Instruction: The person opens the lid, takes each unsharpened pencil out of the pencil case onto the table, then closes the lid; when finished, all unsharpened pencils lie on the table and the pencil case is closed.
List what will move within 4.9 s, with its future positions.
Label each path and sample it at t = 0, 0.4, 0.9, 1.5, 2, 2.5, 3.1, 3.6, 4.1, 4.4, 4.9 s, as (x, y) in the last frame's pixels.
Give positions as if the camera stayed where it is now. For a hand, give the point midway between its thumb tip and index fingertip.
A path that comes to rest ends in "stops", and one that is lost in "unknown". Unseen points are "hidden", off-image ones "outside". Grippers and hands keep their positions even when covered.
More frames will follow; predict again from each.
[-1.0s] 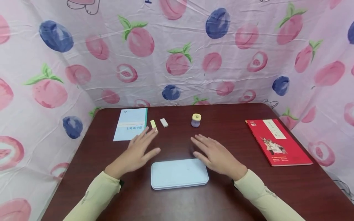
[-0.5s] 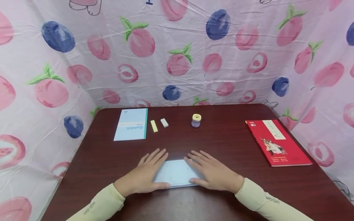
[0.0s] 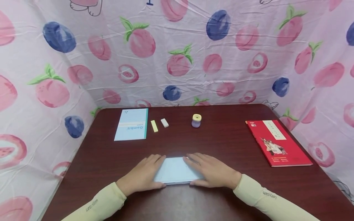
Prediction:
light blue pencil case: (178, 171) (176, 162) (176, 162) (177, 161) (177, 155) stops
left hand: (169, 170) (168, 162) (169, 163) (168, 159) (165, 154) (166, 160) (167, 163) stops
right hand: (190, 171) (189, 163) (189, 162) (191, 154) (191, 138) (191, 135) (191, 138) (198, 155) (199, 159) stops

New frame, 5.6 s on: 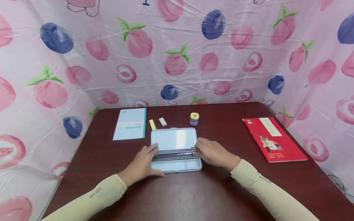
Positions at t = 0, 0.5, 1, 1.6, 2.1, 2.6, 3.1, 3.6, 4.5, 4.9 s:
dark blue pencil: (175, 150) (202, 147) (223, 146) stops
right hand: (199, 153) (224, 148) (244, 148) (240, 148) (224, 144) (197, 154) stops

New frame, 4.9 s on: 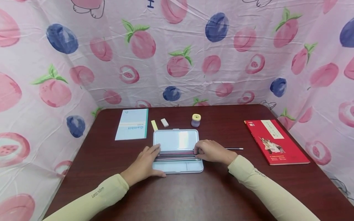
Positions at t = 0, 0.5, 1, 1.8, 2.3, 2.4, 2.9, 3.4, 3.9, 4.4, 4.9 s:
black pencil: hidden (176, 154) (192, 151) (220, 153) (224, 155) stops
right hand: (199, 156) (199, 154) (215, 153) (242, 157) (245, 158) (245, 158) (245, 158) (235, 155) (204, 155) (199, 156) (198, 156)

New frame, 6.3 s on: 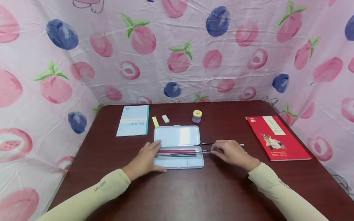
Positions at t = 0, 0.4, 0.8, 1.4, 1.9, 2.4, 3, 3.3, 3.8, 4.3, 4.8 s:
dark blue pencil: (191, 153) (205, 154) (217, 155) (223, 156) (225, 157) stops
right hand: (215, 153) (229, 156) (239, 158) (245, 160) (247, 159) (244, 158) (208, 150) (200, 152) stops

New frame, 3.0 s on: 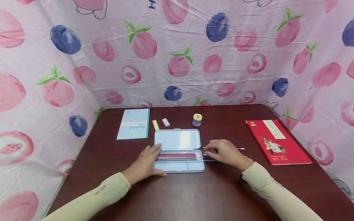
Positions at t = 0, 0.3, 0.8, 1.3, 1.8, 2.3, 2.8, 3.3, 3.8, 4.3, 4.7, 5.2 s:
pink-red pencil: hidden hidden hidden hidden (178, 157) (178, 156) (185, 155) (203, 152) (216, 149) (222, 144) stops
right hand: (208, 153) (201, 156) (200, 156) (200, 156) (200, 157) (200, 157) (207, 154) (225, 151) (240, 150) (247, 147) (243, 145) (240, 146)

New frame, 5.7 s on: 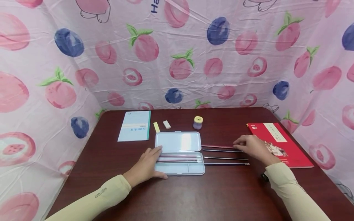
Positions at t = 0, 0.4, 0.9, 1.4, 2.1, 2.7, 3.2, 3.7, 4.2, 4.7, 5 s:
pink-red pencil: hidden hidden hidden hidden (179, 157) (179, 157) (181, 156) (190, 159) (205, 161) (217, 163) (224, 165)
right hand: (237, 146) (215, 152) (201, 160) (200, 160) (200, 159) (200, 160) (203, 158) (214, 160) (228, 164) (241, 167) (248, 170)

